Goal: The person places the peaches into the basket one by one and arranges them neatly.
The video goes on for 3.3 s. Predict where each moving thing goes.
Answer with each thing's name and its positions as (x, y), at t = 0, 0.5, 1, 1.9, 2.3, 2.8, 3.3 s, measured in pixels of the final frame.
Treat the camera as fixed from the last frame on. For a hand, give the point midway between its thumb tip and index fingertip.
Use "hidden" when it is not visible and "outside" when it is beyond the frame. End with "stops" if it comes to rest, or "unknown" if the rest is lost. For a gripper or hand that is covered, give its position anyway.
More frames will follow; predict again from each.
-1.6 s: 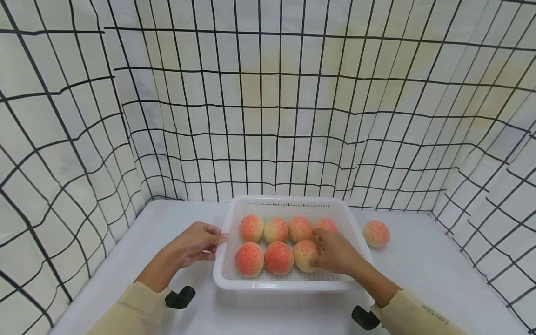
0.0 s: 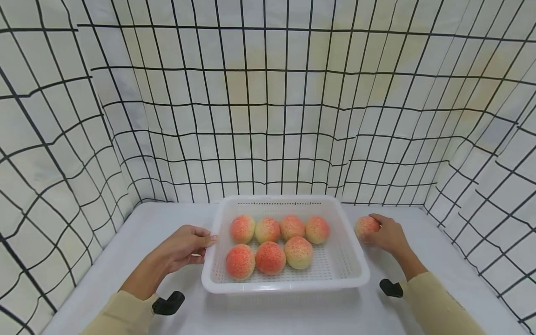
pink and yellow peach: (367, 229) (371, 229) (378, 225) (362, 223) (354, 228) (339, 242) (330, 250)
right hand: (355, 225) (359, 226) (365, 221) (349, 220) (339, 226) (323, 242) (314, 252)

